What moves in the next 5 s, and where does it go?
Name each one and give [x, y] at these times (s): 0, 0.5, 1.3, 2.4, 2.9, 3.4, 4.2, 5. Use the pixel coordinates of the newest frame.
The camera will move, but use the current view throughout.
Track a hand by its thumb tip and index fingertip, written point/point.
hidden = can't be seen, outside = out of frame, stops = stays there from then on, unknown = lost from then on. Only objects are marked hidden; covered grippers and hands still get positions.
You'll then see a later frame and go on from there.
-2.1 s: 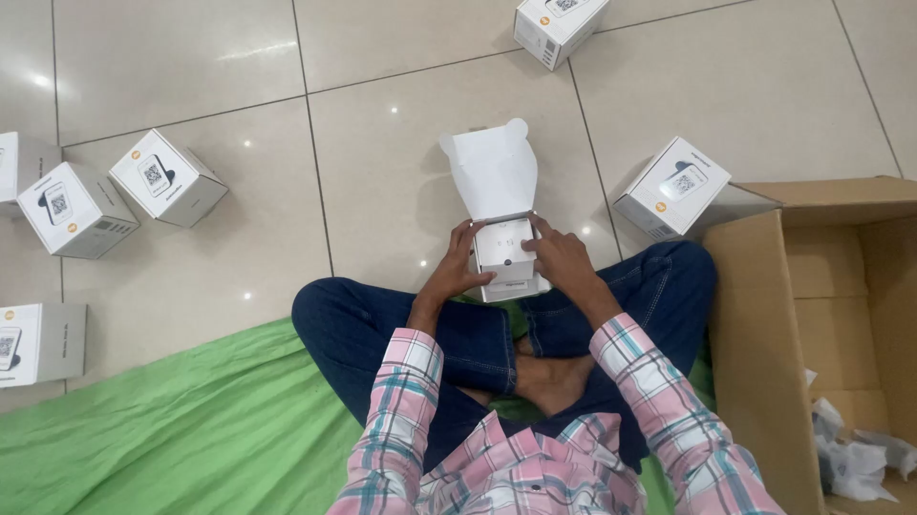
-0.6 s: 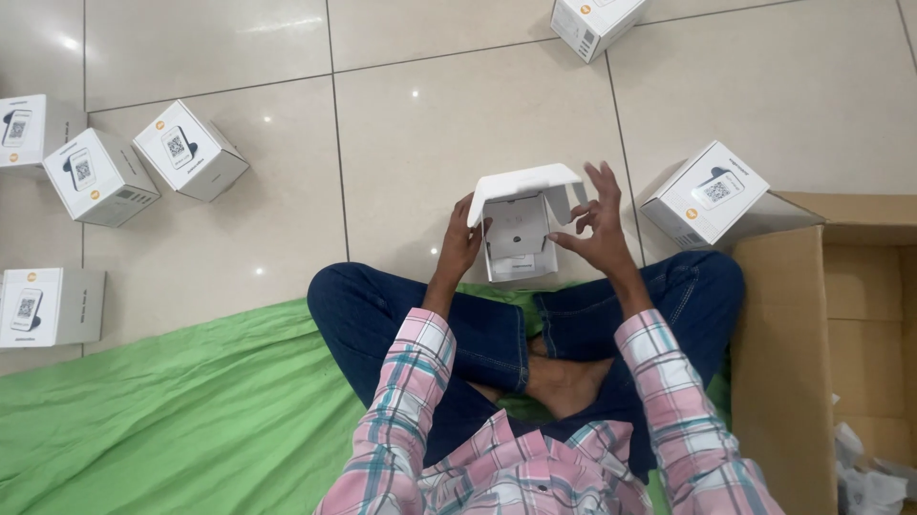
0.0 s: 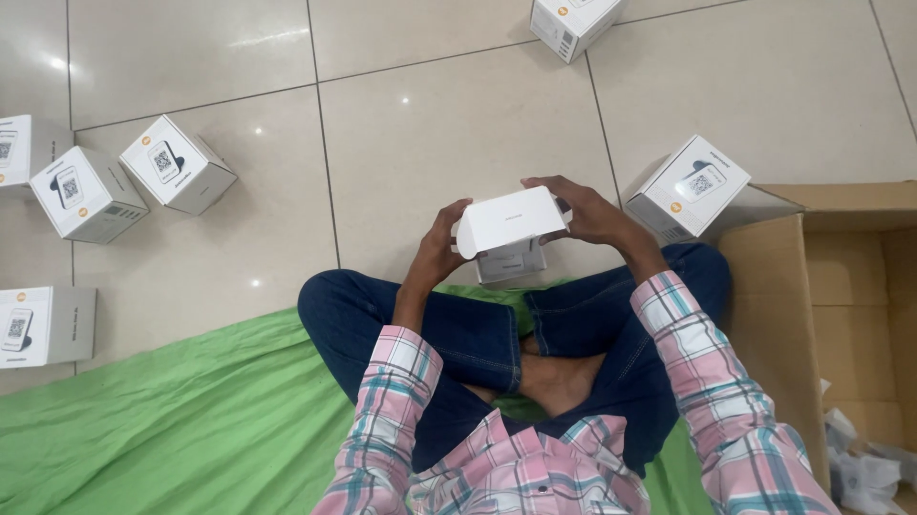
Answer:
white product box with QR picture: [510, 233] [506, 237] [498, 233] [496, 240] [495, 230] [446, 232] [130, 304] [79, 343]
left hand: [483, 254]/[471, 201] [468, 251]/[472, 206] [486, 254]/[459, 220] [487, 278]/[460, 247] [480, 276]/[456, 232] [486, 254]/[501, 217] [202, 308]/[195, 279] [422, 278]/[417, 256]
right hand: [539, 244]/[523, 180] [550, 249]/[519, 206] [522, 263]/[542, 224] [519, 271]/[533, 239] [516, 276]/[536, 232] [495, 261]/[493, 237] [345, 346]/[335, 307] [441, 304]/[435, 292]

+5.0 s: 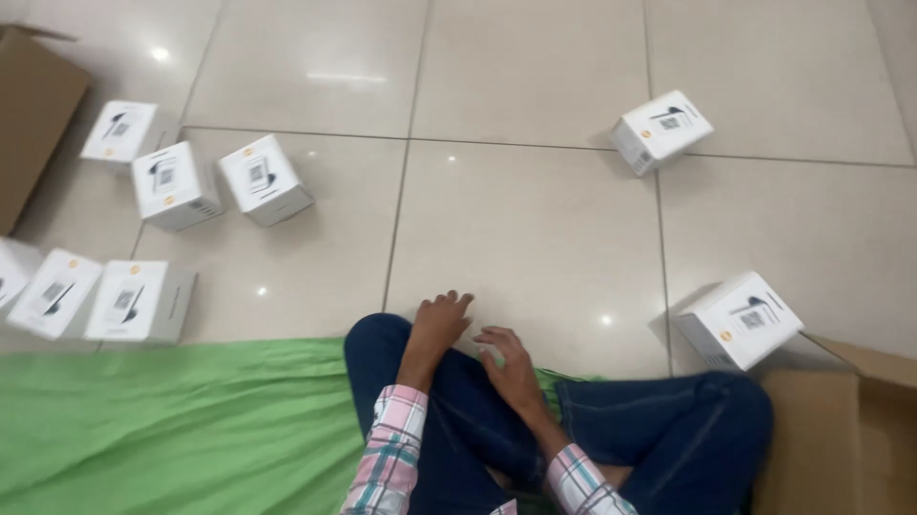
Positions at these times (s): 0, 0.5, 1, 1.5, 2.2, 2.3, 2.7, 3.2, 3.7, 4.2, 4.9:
white product box with QR picture: [738, 323] [712, 304] [548, 297] [550, 293] [543, 312] [536, 329] [567, 344] [561, 343] [548, 296] [562, 287] [565, 299]
left hand: [467, 320]/[467, 298] [467, 324]/[468, 303] [525, 322]/[512, 309] [531, 319]/[517, 313] [495, 289]/[504, 294] [484, 285]/[508, 294] [547, 327]/[526, 315] [545, 340]/[521, 328] [532, 316]/[506, 314] [549, 320]/[561, 316] [579, 337]/[583, 328]
right hand: [482, 349]/[479, 336] [665, 322]/[712, 301] [543, 342]/[571, 307] [591, 333]/[585, 324] [600, 339]/[588, 324] [601, 340]/[586, 325] [638, 337]/[614, 333] [635, 339]/[610, 330] [591, 336]/[604, 319] [585, 338]/[577, 341] [547, 352]/[553, 345]

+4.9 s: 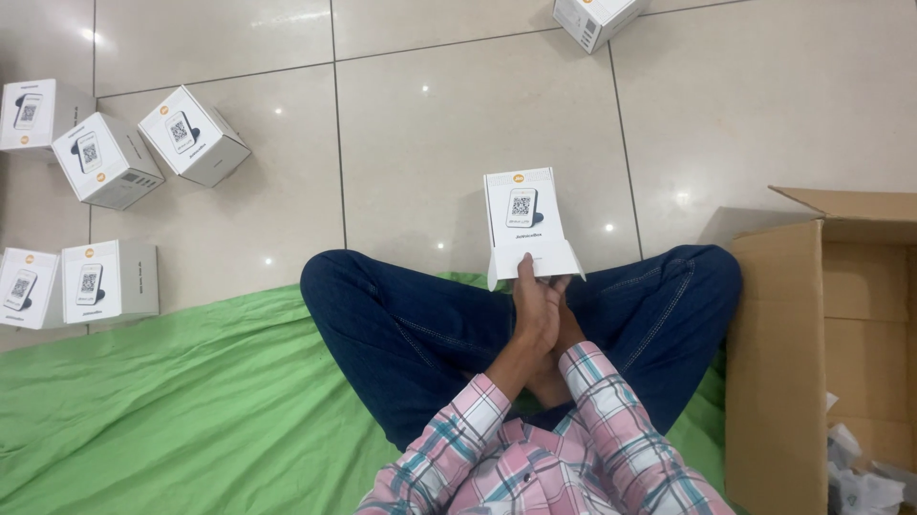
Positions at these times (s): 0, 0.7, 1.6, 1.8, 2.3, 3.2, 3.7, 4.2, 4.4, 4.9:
white product box with QR picture: [524, 223] [519, 217] [506, 222] [499, 221] [504, 223] [521, 207] [501, 214] [492, 217] [500, 215] [509, 214]
white cardboard insert: hidden [520, 210] [500, 217] [499, 226] [594, 196] [603, 225] stops
charger in translucent wrap: hidden hidden hidden hidden hidden hidden hidden [899, 410] [842, 426] [878, 422]
left hand: [527, 256]/[534, 247] [514, 181]/[479, 139] [490, 260]/[465, 215] [490, 260]/[464, 213] [487, 260]/[465, 212] [497, 246]/[485, 196] [480, 250]/[461, 201] [469, 250]/[452, 203] [478, 251]/[457, 204] [486, 251]/[468, 201]
right hand: [517, 279]/[523, 270] [513, 273]/[508, 231] [515, 243]/[496, 193] [516, 251]/[496, 199] [592, 226]/[615, 172] [825, 336]/[851, 314] [813, 420]/[839, 396] [876, 418]/outside [805, 420]/[835, 413] [843, 413]/[889, 422]

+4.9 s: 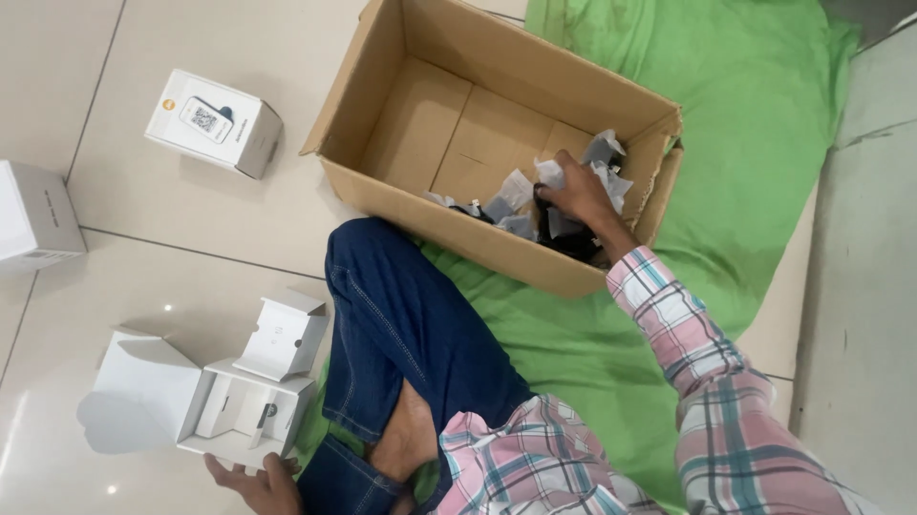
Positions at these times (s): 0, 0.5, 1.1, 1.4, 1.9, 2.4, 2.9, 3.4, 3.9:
coiled black cable: [543, 209] [426, 233] [274, 413] [268, 406] [271, 405] [277, 394] [258, 410] stops
charger in translucent wrap: [553, 175] [470, 208] [273, 373] [268, 370] [286, 377] [288, 371] [276, 405] [268, 422] [285, 421]
left hand: [272, 459]/[205, 463] [285, 456]/[224, 459] [282, 445]/[243, 451] [274, 444]/[247, 457] [277, 438]/[249, 442] [274, 412]/[254, 424] [260, 448]/[246, 435] [269, 453]/[231, 436] [293, 433]/[275, 420]
right hand: [539, 195]/[555, 167] [430, 222]/[446, 210] [246, 412]/[256, 398] [244, 406]/[255, 391] [257, 412]/[264, 400] [258, 392]/[269, 386] [264, 403]/[248, 388] [251, 394]/[223, 364] [294, 458]/[237, 442]

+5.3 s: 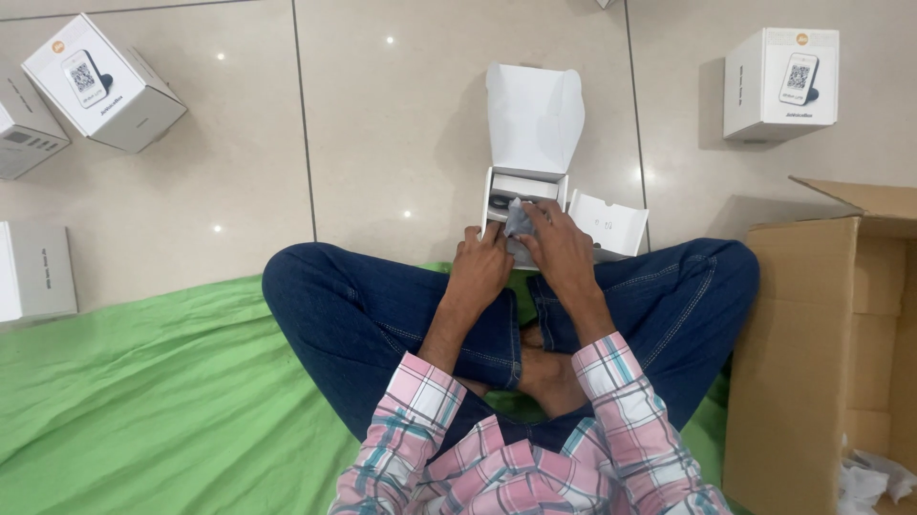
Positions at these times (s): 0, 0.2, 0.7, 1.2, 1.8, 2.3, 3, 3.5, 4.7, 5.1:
white cardboard insert: [608, 226] [608, 226] [608, 226] [608, 226] [608, 226] [599, 221] [616, 201] [534, 190] [540, 207] [537, 207]
left hand: [507, 257]/[501, 236] [508, 258]/[502, 239] [506, 259]/[501, 235] [508, 257]/[503, 232] [503, 259]/[501, 227] [501, 259]/[502, 225] [503, 239]/[495, 197] [500, 241]/[479, 193] [506, 241]/[509, 163] [497, 243]/[506, 171]
right hand: [519, 241]/[524, 205] [519, 236]/[527, 201] [520, 230]/[522, 197] [523, 226]/[528, 195] [520, 219]/[529, 208] [574, 245]/[582, 209] [630, 243]/[661, 184] [569, 241]/[569, 177] [567, 248]/[564, 189] [571, 244]/[563, 193]

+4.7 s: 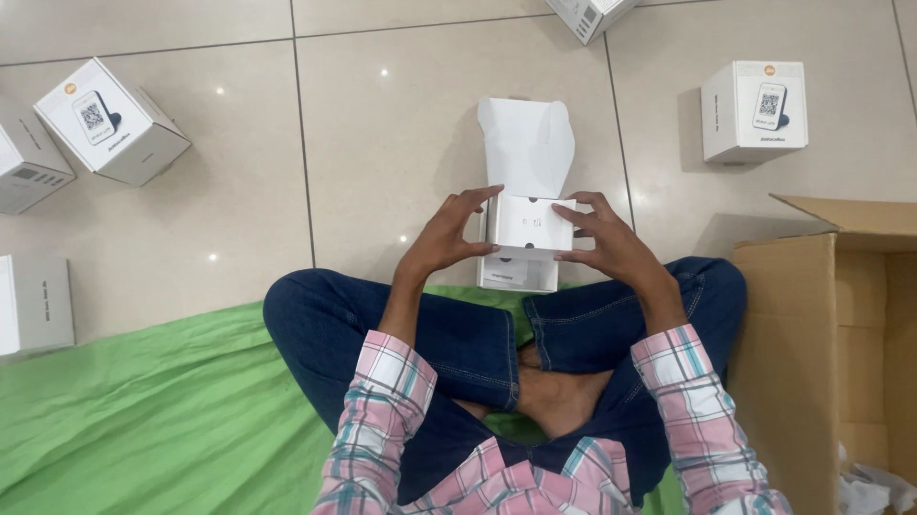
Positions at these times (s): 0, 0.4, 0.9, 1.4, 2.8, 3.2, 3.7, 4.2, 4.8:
white product box with QR picture: [520, 246] [520, 246] [527, 243] [524, 238] [523, 245] [525, 245] [534, 233] stops
left hand: [499, 257]/[499, 184] [490, 260]/[496, 192] [507, 242]/[501, 199] [502, 226]/[481, 180] [500, 217]/[494, 180] [506, 230]/[498, 182] [503, 244]/[499, 176] [491, 236]/[494, 180] [492, 239]/[495, 181]
right hand: [557, 262]/[552, 207] [561, 258]/[551, 211] [565, 252]/[547, 209] [545, 249]/[538, 222] [573, 236]/[642, 168] [572, 254]/[585, 181] [562, 255]/[571, 190] [573, 250]/[571, 184] [573, 251]/[571, 187]

